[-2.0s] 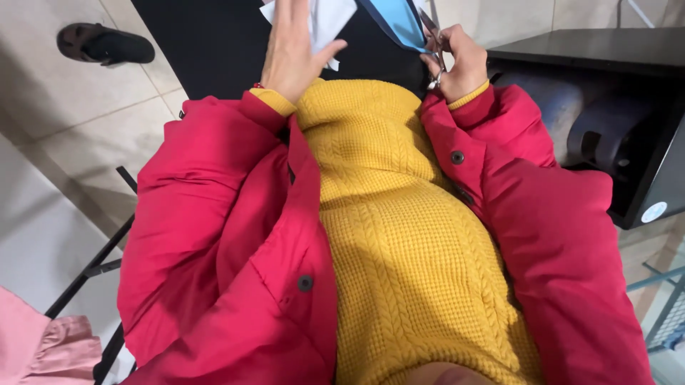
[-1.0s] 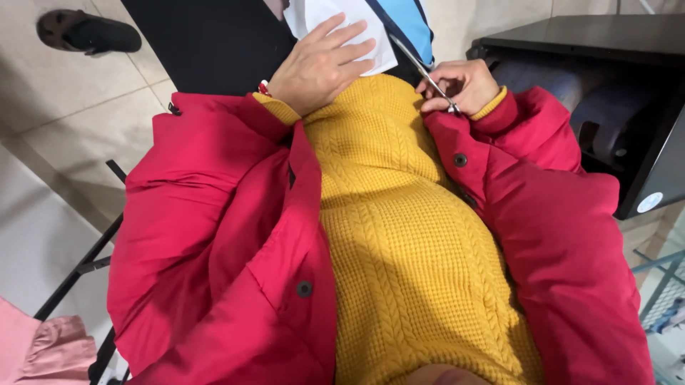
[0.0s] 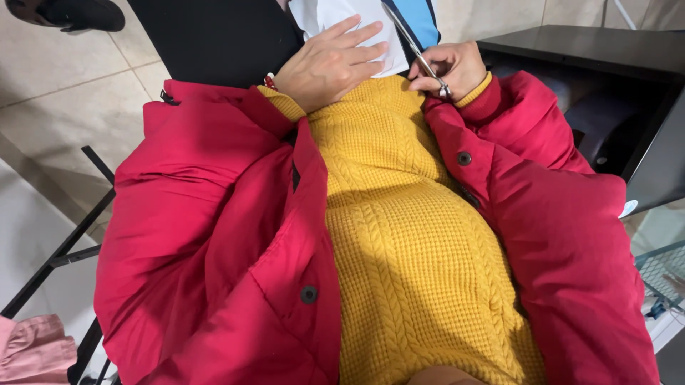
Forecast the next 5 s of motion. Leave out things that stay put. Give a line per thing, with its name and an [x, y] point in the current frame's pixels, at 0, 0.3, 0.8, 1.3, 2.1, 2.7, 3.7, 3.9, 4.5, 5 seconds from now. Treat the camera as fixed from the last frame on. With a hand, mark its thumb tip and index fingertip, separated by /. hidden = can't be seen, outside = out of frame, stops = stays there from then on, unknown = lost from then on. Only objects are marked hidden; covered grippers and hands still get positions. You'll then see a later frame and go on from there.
metal scissors: [420, 57] [419, 57] [413, 41] [411, 38] [400, 30] [404, 29] [400, 22] [398, 22] [421, 22] [433, 6]
blue, navy and white striped fabric: [415, 19] [415, 19] [414, 10] [410, 6] outside outside outside outside outside outside
large white fabric scrap: [348, 16] [347, 16] [347, 14] [343, 13] [343, 13] [345, 13] [343, 21] [341, 21] [350, 21] outside
left hand: [366, 72]/[376, 62] [366, 72]/[376, 63] [361, 78]/[379, 66] [362, 76]/[379, 66] [363, 77]/[381, 67] [366, 77]/[382, 68] [368, 82]/[383, 73] [367, 82]/[383, 72] [327, 39]/[339, 26] [330, 22]/outside
right hand: [411, 85]/[414, 77] [409, 84]/[414, 78] [403, 71]/[412, 62] [399, 67]/[412, 61] [383, 52]/[399, 49] [381, 50]/[402, 42] [373, 34]/[401, 29] [372, 36]/[399, 30] [394, 48]/[411, 35] [422, 19]/[440, 7]

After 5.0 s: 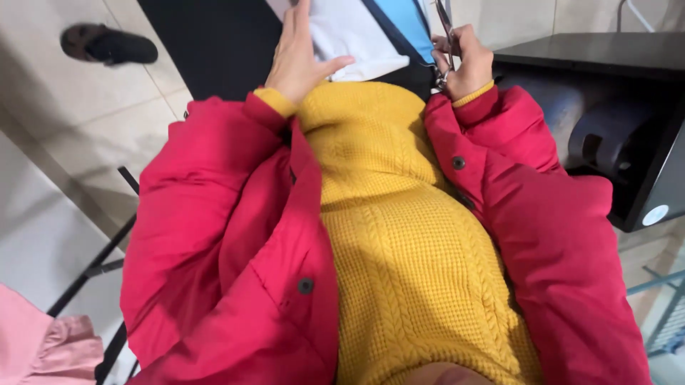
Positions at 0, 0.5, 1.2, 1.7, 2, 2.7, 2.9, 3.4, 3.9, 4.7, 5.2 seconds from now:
metal scissors: [447, 37] [469, 57] [424, 61] [419, 55] [418, 55] [412, 47] [409, 45] [409, 44] [403, 39] [405, 37] [402, 30]
blue, navy and white striped fabric: [405, 21] [415, 30] [416, 27] [414, 24] [415, 26] [411, 19] [409, 18] [409, 17] [408, 14] [410, 14] hidden
large white fabric scrap: [353, 37] [370, 54] [379, 63] [375, 63] [376, 65] [376, 62] [377, 62] [378, 63] [381, 72] [382, 72] [389, 78]
left hand: [349, 57]/outside [351, 79]/[356, 69] [347, 83]/[354, 77] [348, 82]/[354, 79] [351, 83]/[354, 79] [352, 86]/[359, 79] [353, 87]/[361, 79] [355, 82]/[361, 78] [357, 83]/[366, 78] [358, 81]/[369, 77] [363, 85]/[370, 81]
right hand: [437, 49]/[454, 38] [456, 75]/[468, 55] [417, 91]/[417, 73] [412, 86]/[418, 69] [411, 85]/[417, 72] [401, 73]/[408, 63] [395, 74]/[407, 60] [395, 70]/[408, 65] [388, 64]/[403, 56] [388, 59]/[407, 55] [382, 48]/[402, 44]

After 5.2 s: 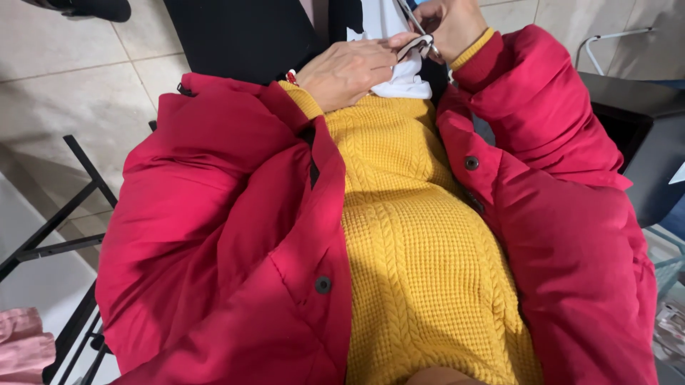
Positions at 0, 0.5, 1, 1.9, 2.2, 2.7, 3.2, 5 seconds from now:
metal scissors: [416, 25] [415, 20] [411, 15] [416, 1] outside [439, 51] hidden hidden
large white fabric scrap: [402, 73] [403, 72] [405, 75] [410, 75] [412, 77] [7, 253] outside hidden
left hand: [375, 79]/[383, 75] [377, 78]/[387, 76] [381, 79]/[386, 80] [383, 80]/[399, 74] [381, 82]/[397, 76] [13, 253]/outside outside unknown
right hand: [395, 42]/[414, 39] [395, 38]/[414, 40] [388, 34]/[407, 30] [400, 13]/[411, 22] [393, 22]/[412, 24] [411, 58]/[415, 62] unknown

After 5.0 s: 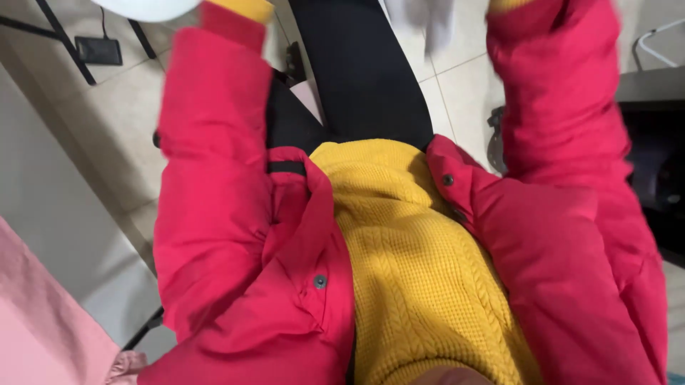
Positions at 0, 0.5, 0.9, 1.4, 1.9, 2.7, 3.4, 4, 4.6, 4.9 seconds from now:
metal scissors: hidden hidden hidden [402, 92] [383, 91] [379, 90] [371, 80] [373, 80] [368, 75] [375, 61]
blue, navy and white striped fabric: hidden [347, 4] [385, 12] [367, 29] [371, 25] [365, 22] [368, 19] [368, 18] [362, 15] [360, 10]
narrow white fabric strip: hidden [311, 12] [343, 31] [336, 39] [338, 42] [334, 41] [333, 39] [332, 38] [323, 29] [321, 28]

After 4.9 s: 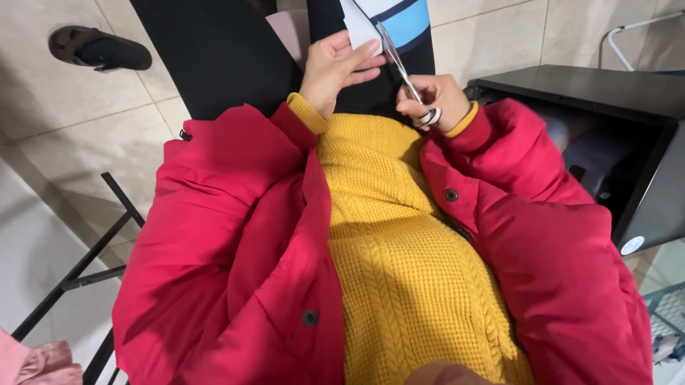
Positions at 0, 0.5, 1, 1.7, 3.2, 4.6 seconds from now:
metal scissors: [404, 73] [404, 58] [401, 60] [400, 56] [391, 34] [393, 25]
blue, navy and white striped fabric: [404, 20] [404, 19] [403, 20] [404, 20] [402, 5] outside
narrow white fabric strip: [361, 27] [363, 28] [363, 29] [365, 29] [363, 23] [374, 21]
left hand: [373, 44]/[378, 34] [376, 44]/[381, 34] [376, 44]/[381, 35] [378, 46]/[383, 36] [368, 22]/[365, 28] [378, 30]/[373, 39]
right hand: [400, 103]/[406, 107] [400, 101]/[414, 96] [397, 103]/[416, 99] [394, 91]/[407, 88] [385, 65]/[400, 67] [376, 47]/[398, 51]

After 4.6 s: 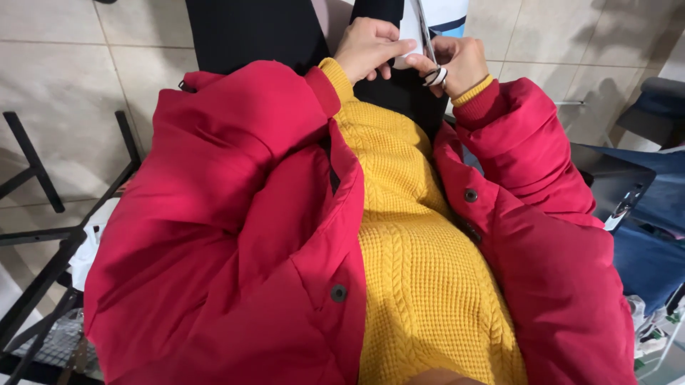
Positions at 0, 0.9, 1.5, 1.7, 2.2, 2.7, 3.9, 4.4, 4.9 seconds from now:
metal scissors: [428, 41] [436, 32] [436, 32] [437, 31] [438, 29] [436, 22] [441, 12] [461, 73] [453, 99]
blue, navy and white striped fabric: [446, 17] [453, 8] [454, 5] [454, 6] [457, 5] [457, 2] outside outside [461, 76]
narrow white fabric strip: [410, 32] [399, 25] [399, 22] [399, 22] [400, 27] [400, 35] [402, 39] [205, 61] outside
left hand: [413, 41]/[403, 48] outside outside outside outside/[396, 8] outside/[402, 7] [427, 1]/[426, 5] [196, 114]/[195, 87] outside
right hand: [408, 58]/[425, 67] [414, 52]/[429, 61] [414, 52]/[430, 60] [416, 53]/[428, 60] [417, 42]/[430, 54] [416, 33]/[427, 50] [423, 21]/[433, 34] [443, 53]/[459, 45] [439, 105]/[469, 82]

